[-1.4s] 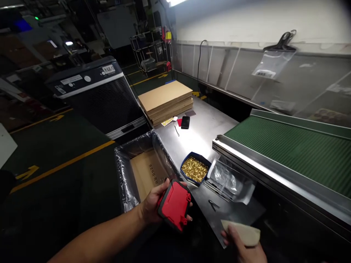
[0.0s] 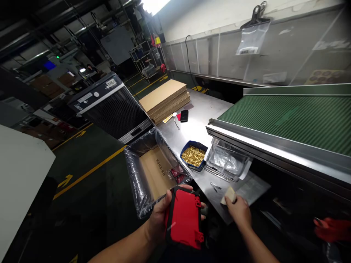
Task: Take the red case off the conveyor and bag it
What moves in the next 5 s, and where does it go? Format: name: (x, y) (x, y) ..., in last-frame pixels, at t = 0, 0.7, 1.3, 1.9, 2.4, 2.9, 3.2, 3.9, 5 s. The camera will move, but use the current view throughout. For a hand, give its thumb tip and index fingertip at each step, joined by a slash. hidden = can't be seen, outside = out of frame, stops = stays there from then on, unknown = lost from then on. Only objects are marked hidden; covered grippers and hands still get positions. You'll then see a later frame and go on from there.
red and black plastic case: (185, 218) (201, 208) (194, 227) (200, 208) (200, 213) (202, 213) (202, 210) (183, 215) (171, 215)
small metal clippers: (216, 187) (216, 187) (216, 187) (216, 187) (216, 187) (216, 187) (216, 187) (216, 187) (198, 185)
left hand: (169, 190)/(190, 190) (199, 238)/(189, 186) (190, 217)/(207, 203) (200, 243)/(203, 186) (205, 262)/(204, 189) outside/(197, 182) (187, 199)/(198, 184) (168, 181)/(188, 186) (157, 177)/(176, 189)
right hand: (226, 196)/(230, 196) (215, 205)/(205, 195) (202, 226)/(194, 213) (210, 217)/(210, 194) (215, 217)/(208, 194) (207, 243)/(215, 194) (204, 224)/(214, 194) (204, 202)/(193, 213) (198, 185)/(197, 185)

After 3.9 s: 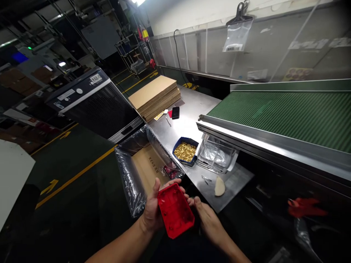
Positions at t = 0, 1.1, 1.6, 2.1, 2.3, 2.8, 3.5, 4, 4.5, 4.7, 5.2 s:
red and black plastic case: (175, 210) (164, 212) (159, 206) (160, 209) (162, 211) (165, 218) (166, 218) (169, 217) stops
small metal clippers: (207, 180) (185, 179) (151, 190) (150, 192) (154, 189) (153, 188) (157, 187) (157, 185) (165, 184) stops
left hand: (160, 179)/(180, 182) (149, 176)/(169, 185) (147, 173)/(169, 182) (149, 175)/(169, 184) (149, 174)/(170, 184) (156, 177)/(174, 189) (159, 175)/(176, 189) (161, 175)/(179, 188) (163, 173)/(178, 188) stops
right hand: (195, 196)/(185, 208) (190, 180)/(189, 180) (160, 199)/(159, 199) (160, 200)/(159, 204) (164, 198)/(162, 196) (166, 197)/(163, 197) (171, 200)/(166, 192) (173, 198)/(166, 189) (177, 195)/(169, 183) (178, 198)/(169, 186) (177, 198)/(169, 187)

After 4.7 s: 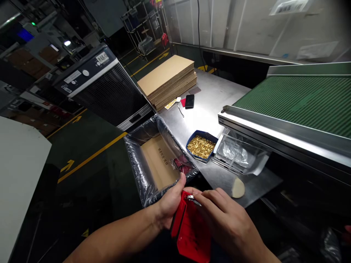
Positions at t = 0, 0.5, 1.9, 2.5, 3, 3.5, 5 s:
red and black plastic case: (191, 227) (192, 228) (206, 212) (204, 205) (211, 200) (213, 209) (165, 212)
small metal clippers: (194, 200) (194, 200) (222, 187) (247, 179) (248, 188) (252, 194) (220, 176)
left hand: (181, 173)/(204, 194) (182, 174)/(204, 196) (221, 231)/(213, 201) (221, 234)/(205, 202) (219, 225)/(211, 199) (232, 241)/(214, 227) (166, 184)/(170, 196)
right hand: (203, 208)/(194, 195) (203, 209)/(193, 196) (229, 184)/(221, 197) (250, 176)/(238, 179) (256, 183)/(243, 187) (262, 191)/(246, 192) (225, 150)/(230, 152)

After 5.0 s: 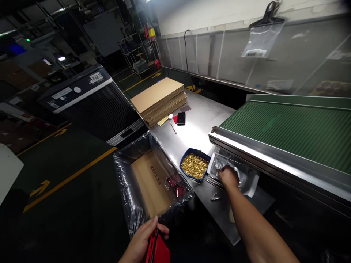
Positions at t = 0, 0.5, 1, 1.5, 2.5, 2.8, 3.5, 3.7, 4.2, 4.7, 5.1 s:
red and black plastic case: (157, 248) (161, 247) (167, 245) (182, 237) outside outside outside outside outside outside outside
clear plastic bag: (228, 171) (230, 173) (230, 174) (221, 174) outside outside outside outside outside outside outside
left hand: (159, 217)/(163, 232) (147, 203)/(155, 214) (130, 222)/(148, 209) (144, 223)/(153, 212) outside outside outside outside outside outside outside
right hand: (218, 169)/(222, 171) (226, 170)/(230, 172) (229, 168)/(232, 171) (224, 164)/(225, 172) outside outside unknown

